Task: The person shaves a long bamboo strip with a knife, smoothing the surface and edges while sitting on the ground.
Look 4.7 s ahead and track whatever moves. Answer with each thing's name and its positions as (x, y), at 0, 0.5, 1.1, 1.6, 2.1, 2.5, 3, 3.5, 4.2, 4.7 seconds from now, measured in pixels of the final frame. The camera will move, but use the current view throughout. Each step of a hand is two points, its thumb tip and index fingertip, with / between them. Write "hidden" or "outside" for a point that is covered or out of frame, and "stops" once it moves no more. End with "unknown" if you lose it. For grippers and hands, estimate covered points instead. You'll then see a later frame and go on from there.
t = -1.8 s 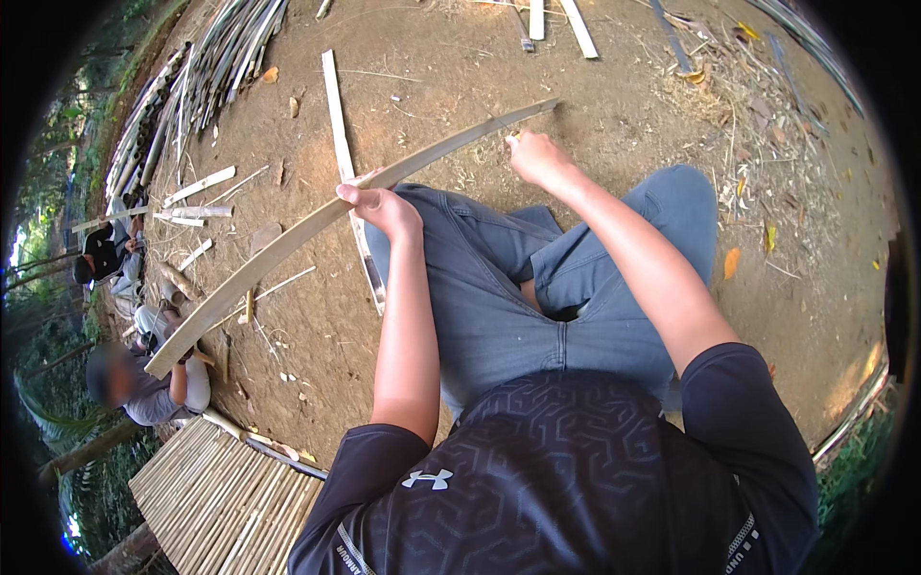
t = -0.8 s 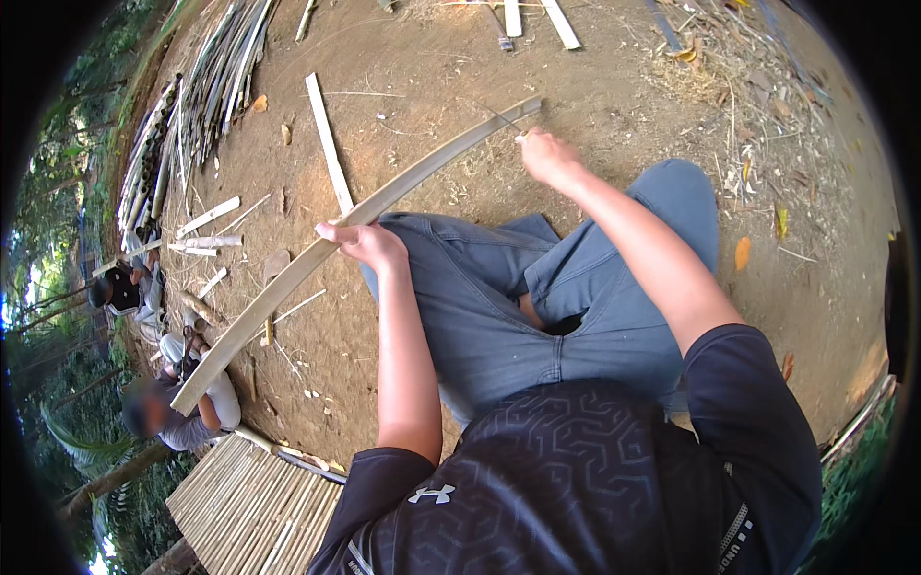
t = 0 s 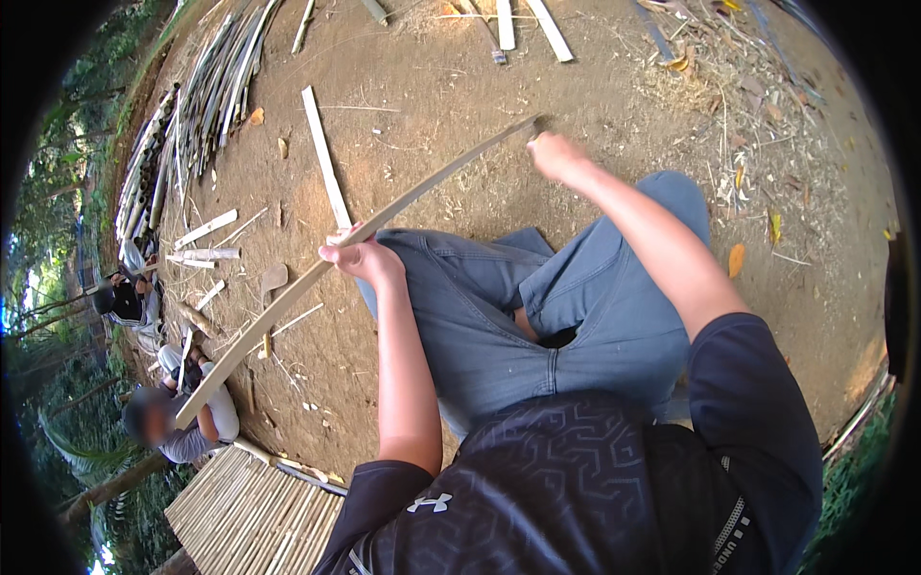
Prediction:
wide bamboo strip with dark outer skin: (355, 237) (354, 230) (355, 233) (355, 235) (354, 231) (356, 228) (362, 214) (377, 211) (485, 43) (492, 162)
yellow-handled knife: (532, 139) (529, 145) (517, 142) (510, 142) (532, 131) (537, 124) (596, 144) (568, 171) stops
left hand: (316, 254)/(348, 233) (317, 244)/(342, 226) (320, 240)/(341, 230) (316, 251)/(334, 230) (314, 243)/(331, 233) (322, 234)/(347, 220) (369, 193)/(364, 203) (360, 204)/(358, 204) (389, 183)/(388, 182) (392, 181)/(408, 165)
right hand: (535, 144)/(546, 151) (530, 147)/(540, 162) (522, 144)/(534, 153) (522, 139)/(531, 143) (535, 136)/(544, 138) (539, 131)/(552, 132) (583, 163)/(598, 150) (432, 187)/(414, 168) (575, 60)/(572, 26) (588, 171)/(587, 153)

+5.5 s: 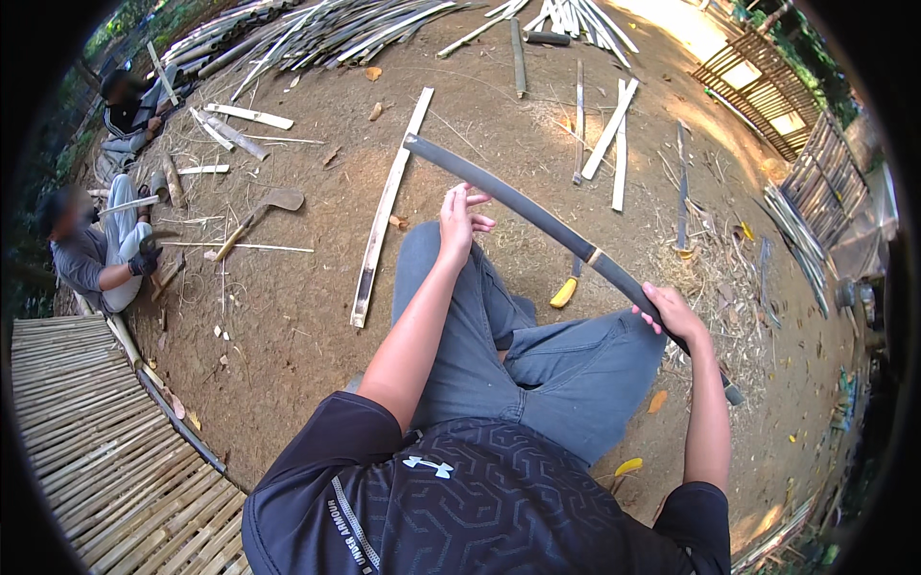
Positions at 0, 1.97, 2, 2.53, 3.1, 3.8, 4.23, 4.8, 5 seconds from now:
wide bamboo strip with dark outer skin: (571, 241) (438, 123) (425, 130) (361, 206) (360, 207) (371, 196) stops
left hand: (461, 189)/(471, 188) (425, 182)/(408, 177) (413, 185)/(396, 182) (367, 238)/(355, 241) (362, 238)/(352, 239) (351, 236)/(343, 233) (346, 207)/(345, 201) (508, 213)/(510, 205) (504, 219)/(504, 212)
right hand: (645, 281)/(639, 308) (574, 200)/(574, 192) (578, 211)/(578, 203) (618, 275)/(621, 265) (623, 280)/(627, 269) (626, 277)/(630, 268) (697, 176)/(698, 161) unknown

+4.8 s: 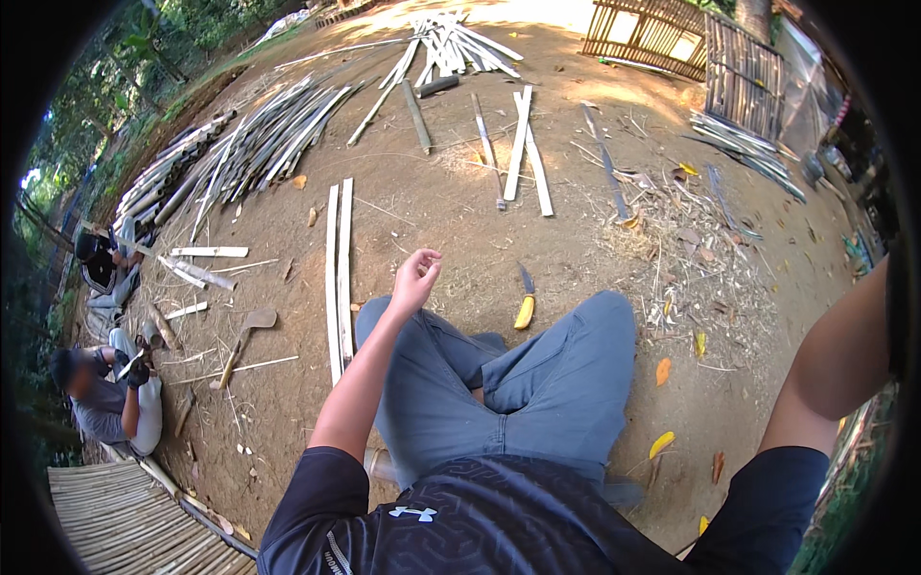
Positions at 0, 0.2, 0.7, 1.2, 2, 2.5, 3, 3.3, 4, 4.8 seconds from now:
narrow bamboo strip: (488, 148) (488, 148) (488, 148) (488, 148) (488, 148) (488, 148) (487, 148) (489, 146) (483, 202) (484, 223)
left hand: (436, 265)/(436, 257) (437, 271)/(436, 265) (430, 269)/(428, 262) (429, 267)/(421, 256) (452, 278)/(449, 275) (453, 285)/(451, 284) (451, 284)/(450, 283) (450, 283)/(448, 283) (444, 270)/(442, 267) (472, 290)/(467, 293)

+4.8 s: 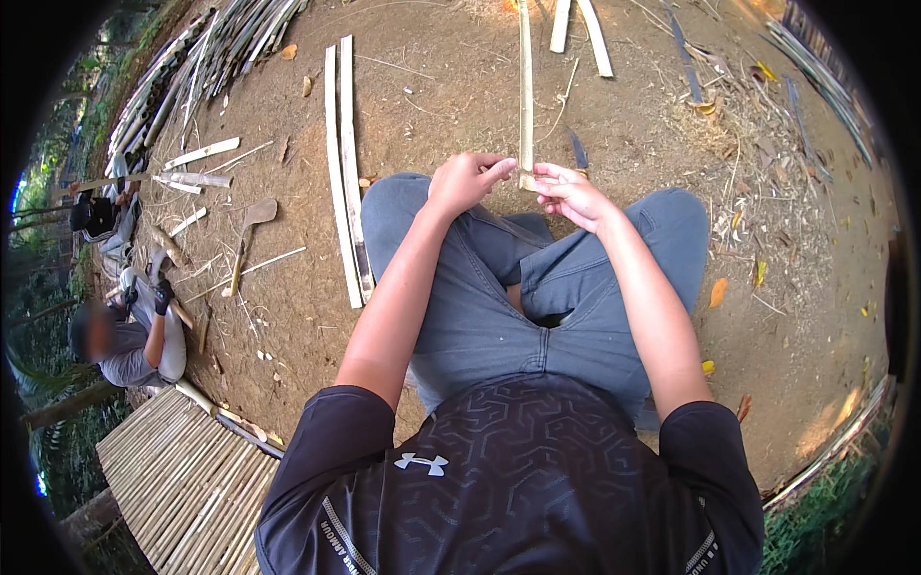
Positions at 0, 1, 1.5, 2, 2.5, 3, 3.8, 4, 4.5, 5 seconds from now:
narrow bamboo strip: (525, 79) (524, 87) (531, 82) (527, 77) (529, 88) (533, 89) (524, 68) (504, 70) (490, 66) (473, 54)
left hand: (510, 165)/(503, 166) (511, 163)/(501, 165) (509, 164)/(507, 165) (501, 150)/(492, 137) (504, 163)/(503, 155) (504, 162)/(503, 162) (502, 175)/(502, 128) (496, 163)/(496, 123) (492, 140)/(459, 110) (458, 134)/(443, 106)
right hand: (535, 182)/(526, 170) (525, 186)/(518, 169) (540, 166)/(532, 155) (526, 179)/(523, 165) (515, 187)/(510, 171) (521, 181)/(514, 167) (515, 181)/(508, 173) (501, 169)/(492, 173) (565, 175)/(594, 167) (573, 188)/(592, 176)

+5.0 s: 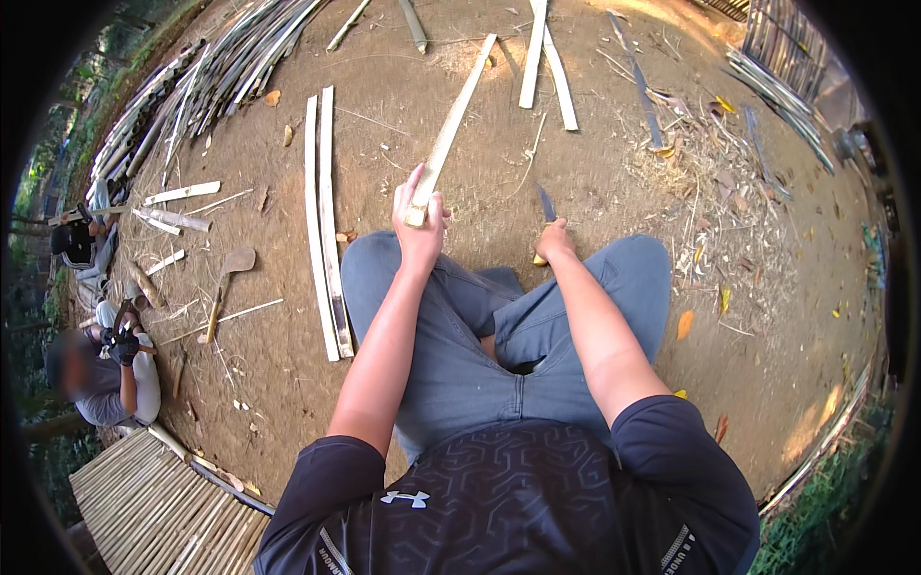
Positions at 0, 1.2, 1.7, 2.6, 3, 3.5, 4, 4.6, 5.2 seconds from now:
yellow-handled knife: (550, 221) (548, 213) (470, 190) (409, 191) (409, 188) (418, 182) (427, 169) (419, 175) (413, 172)
narrow bamboo strip: (453, 121) (443, 129) (427, 142) (428, 141) (428, 138) (429, 141) (432, 138) (428, 138) (423, 139)
left hand: (434, 194)/(420, 166) (411, 197)/(410, 171) (402, 217)/(393, 210) (398, 211)/(392, 208) stops
right hand: (539, 240)/(557, 227) (539, 226)/(541, 224) (481, 192)/(485, 203) (428, 196)/(442, 192) (427, 194)/(443, 188) (437, 188)/(449, 178) (438, 176)/(446, 168) (438, 174)/(442, 162) (440, 162)/(445, 154)

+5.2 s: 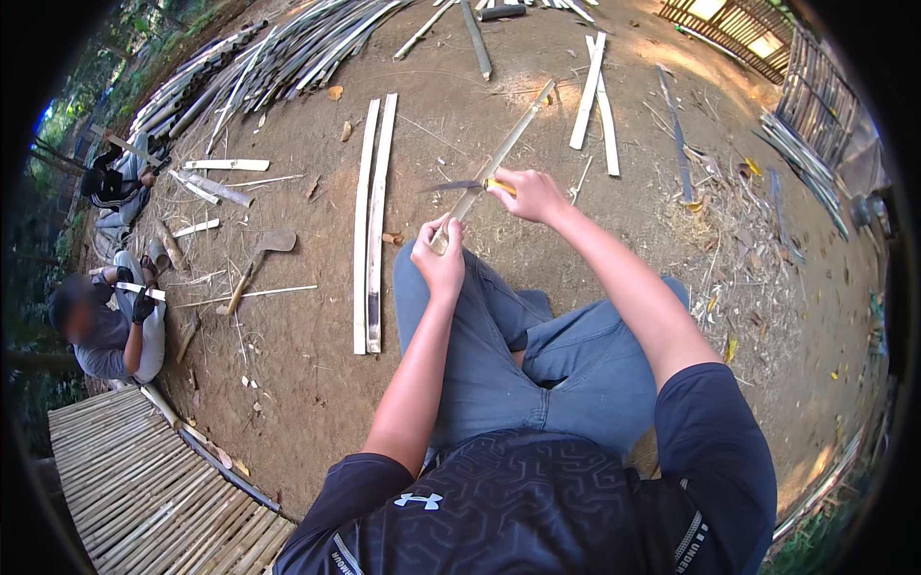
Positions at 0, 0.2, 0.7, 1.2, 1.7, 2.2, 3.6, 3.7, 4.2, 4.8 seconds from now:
yellow-handled knife: (482, 184) (495, 174) (514, 155) (539, 147) (610, 215) (622, 228) (613, 221) (590, 219) (576, 214) (582, 223)
narrow bamboo strip: (498, 157) (500, 153) (506, 157) (500, 153) (510, 150) (470, 130) (495, 73) (491, 71) (489, 111) (566, 113)
left hand: (458, 218)/(453, 216) (455, 219)/(454, 218) (463, 219)/(458, 215) (456, 221)/(454, 218) (459, 217)/(456, 214) (392, 140)/(392, 147) outside outside outside/(421, 31) outside
right hand: (505, 181)/(509, 174) (513, 175)/(519, 170) (511, 168)/(514, 160) (537, 152)/(546, 149) (611, 216)/(619, 225) (623, 226)/(622, 236) (608, 230)/(612, 227) (604, 229)/(602, 229) (578, 234)/(581, 233) (576, 238)/(585, 238)

